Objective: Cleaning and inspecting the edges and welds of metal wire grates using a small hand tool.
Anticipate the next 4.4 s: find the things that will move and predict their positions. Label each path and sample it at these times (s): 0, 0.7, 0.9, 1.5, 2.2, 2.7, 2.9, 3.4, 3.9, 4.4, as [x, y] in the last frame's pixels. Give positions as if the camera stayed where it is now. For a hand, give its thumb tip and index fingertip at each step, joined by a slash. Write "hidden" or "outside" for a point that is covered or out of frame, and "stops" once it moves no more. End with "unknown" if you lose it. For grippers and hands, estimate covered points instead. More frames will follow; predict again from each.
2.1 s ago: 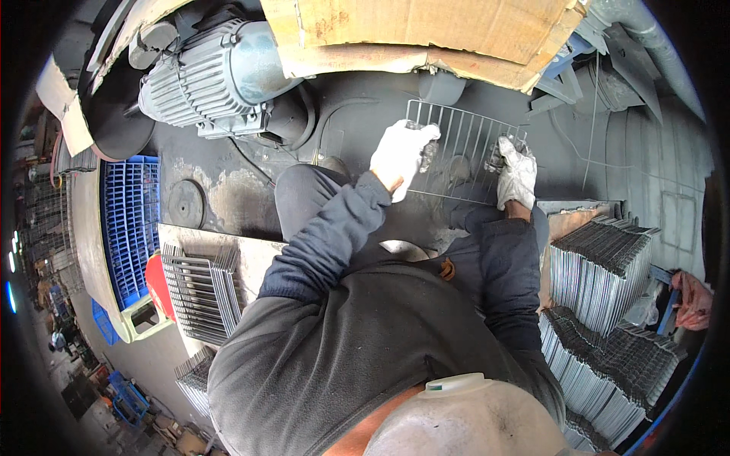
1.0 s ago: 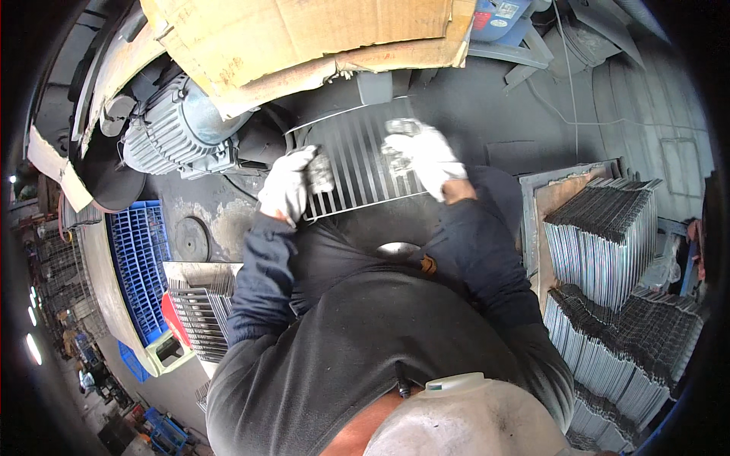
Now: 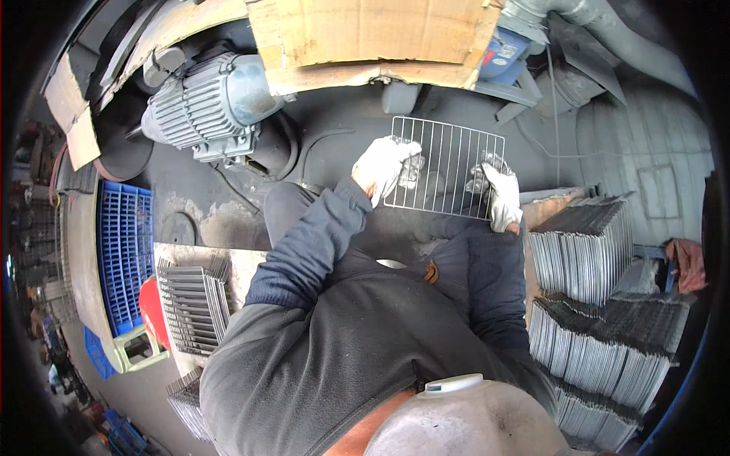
metal wire grate: [445, 168] [401, 185] [406, 165] [395, 156] [380, 153] [400, 156] [369, 156] [372, 156] [387, 157] [388, 154]
left hand: [414, 147]/[414, 152] [377, 195]/[373, 176] [382, 176]/[338, 130] [351, 157]/[355, 161] [348, 143]/[349, 149] [371, 140]/[371, 144] [341, 144]/[340, 152] [341, 142]/[344, 150] [354, 142]/[355, 147] [354, 140]/[357, 144]
right hand: [482, 163]/[481, 152] [433, 203]/[448, 174] [454, 182]/[461, 170] [457, 169]/[479, 160] [412, 141]/[410, 141] [435, 136]/[434, 137] [403, 136]/[402, 135] [406, 143]/[408, 141] [419, 138]/[420, 137] [421, 154]/[420, 148]

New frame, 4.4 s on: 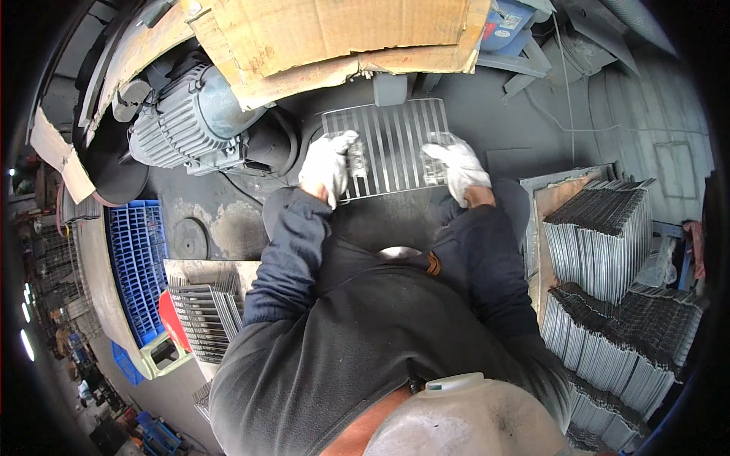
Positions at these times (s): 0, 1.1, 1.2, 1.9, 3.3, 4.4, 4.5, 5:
metal wire grate: [389, 148] [387, 164] [389, 162] [371, 144] [389, 158] [392, 150] [403, 161] [435, 209]
left hand: [350, 137]/[355, 140] [348, 182]/[343, 168] [352, 178]/[345, 166] [334, 142]/[336, 142] [339, 171]/[337, 159] [354, 156]/[345, 147] [363, 171]/[356, 155] [372, 203]/[364, 171]
right hand: [425, 146]/[425, 137] [435, 158]/[433, 141] [436, 154]/[434, 138] [406, 137]/[409, 149] [421, 148]/[422, 125] [431, 140]/[432, 136] [446, 151]/[445, 140] [491, 230]/[509, 180]

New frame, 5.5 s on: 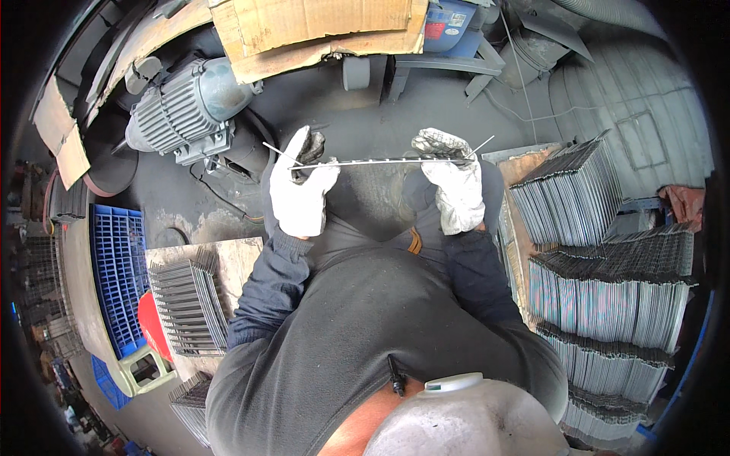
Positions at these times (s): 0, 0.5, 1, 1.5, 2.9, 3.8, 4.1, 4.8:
metal wire grate: [376, 162] [378, 166] [381, 167] [375, 170] [396, 157] [415, 128] [389, 136] [390, 173]
left hand: [328, 167]/[309, 132] [326, 172]/[317, 144] [332, 177]/[318, 146] [327, 173]/[315, 150] [356, 165]/[355, 153] [378, 173]/[373, 154] [362, 168]/[362, 155] [354, 196]/[355, 184]
right hand: [425, 165]/[431, 136] [427, 167]/[430, 140] [427, 178]/[438, 141] [418, 177]/[424, 146] [449, 142]/[459, 129] [469, 142]/[446, 139] [444, 140]/[445, 136] [431, 164]/[430, 144]

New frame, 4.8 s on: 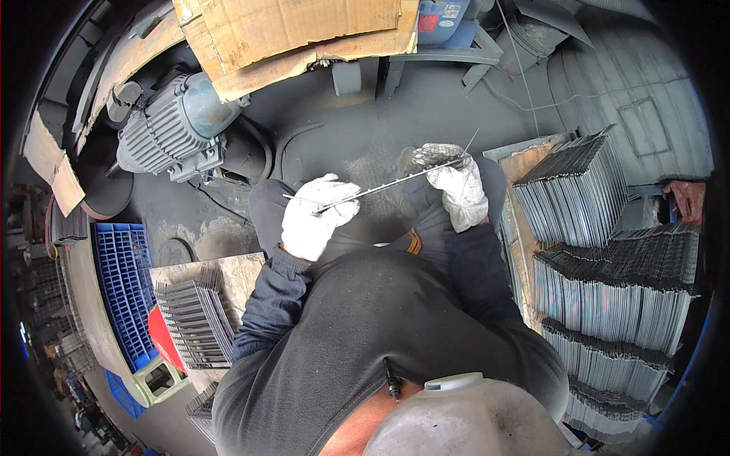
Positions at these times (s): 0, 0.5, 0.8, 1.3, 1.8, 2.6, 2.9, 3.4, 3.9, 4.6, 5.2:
metal wire grate: [388, 185] [385, 181] [407, 153] [649, 194] [614, 188] [612, 189] [613, 184] [615, 179] [615, 179] hidden hidden
left hand: [352, 211]/[352, 197] [341, 201]/[339, 180] [345, 178]/[328, 152] [372, 198]/[369, 187] [365, 199]/[362, 193] [368, 203]/[361, 201] [360, 201]/[360, 199] [373, 207]/[361, 203] [364, 207]/[361, 206] [319, 187]/[306, 174] [171, 286]/[150, 299]
right hand: [430, 171]/[428, 149] [426, 164]/[428, 149] [449, 161]/[459, 145] [644, 216]/[655, 200] [618, 183]/[620, 172] [618, 190]/[622, 178] [613, 199]/[624, 181] [592, 186]/[611, 187] [590, 191]/[606, 187] [415, 161]/[422, 143] [402, 199]/[408, 180]

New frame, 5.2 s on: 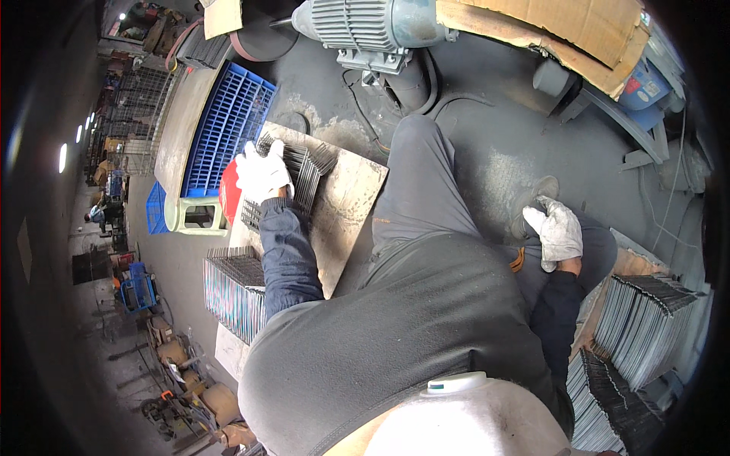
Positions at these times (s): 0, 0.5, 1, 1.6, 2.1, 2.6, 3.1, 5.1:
metal wire grate: [279, 182] [276, 189] [264, 158] [475, 142] [537, 129] [540, 139] [545, 147] [517, 135]
left hand: [278, 145]/[248, 144] [243, 150]/[243, 154] [390, 124]/[393, 84] [551, 184]/[569, 173] [501, 118]/[497, 95] [516, 112]/[513, 113] [525, 118]/[523, 118] [498, 104]/[494, 112]
right hand: [531, 212]/[544, 201] [532, 210]/[545, 199] [522, 145]/[497, 124] [556, 165]/[584, 144] [581, 130]/[576, 130] [579, 133]/[579, 135] [583, 140]/[586, 144] [559, 129]/[558, 125]

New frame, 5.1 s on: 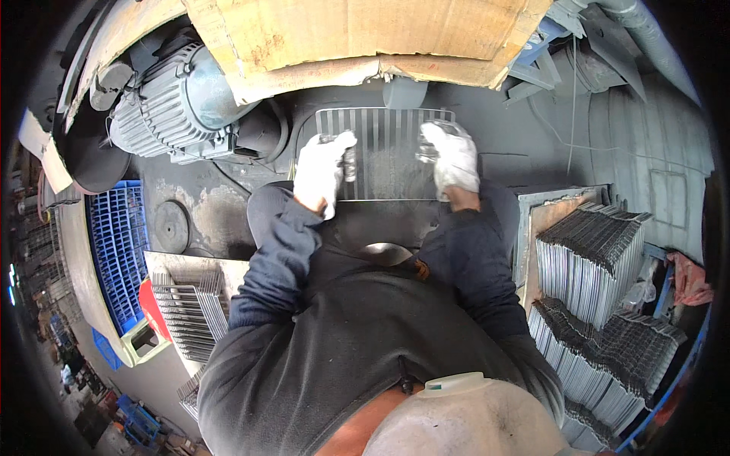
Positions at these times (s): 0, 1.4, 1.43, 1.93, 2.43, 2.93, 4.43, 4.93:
metal wire grate: [386, 154] [346, 199] [352, 200] [431, 153] [429, 158] [431, 160] [449, 165] [339, 199]
left hand: [352, 138]/[350, 147] [304, 193]/[298, 179] [324, 200]/[317, 179] [375, 161]/[379, 148] [395, 141]/[397, 146] [396, 141]/[401, 149] [416, 132]/[422, 140] [277, 187]/[290, 187]
right hand: [431, 133]/[429, 125] [379, 191]/[393, 149] [377, 210]/[388, 157] [485, 175]/[485, 160] [469, 146]/[470, 148] [470, 147]/[471, 147] [499, 159]/[496, 152] [385, 179]/[375, 171]

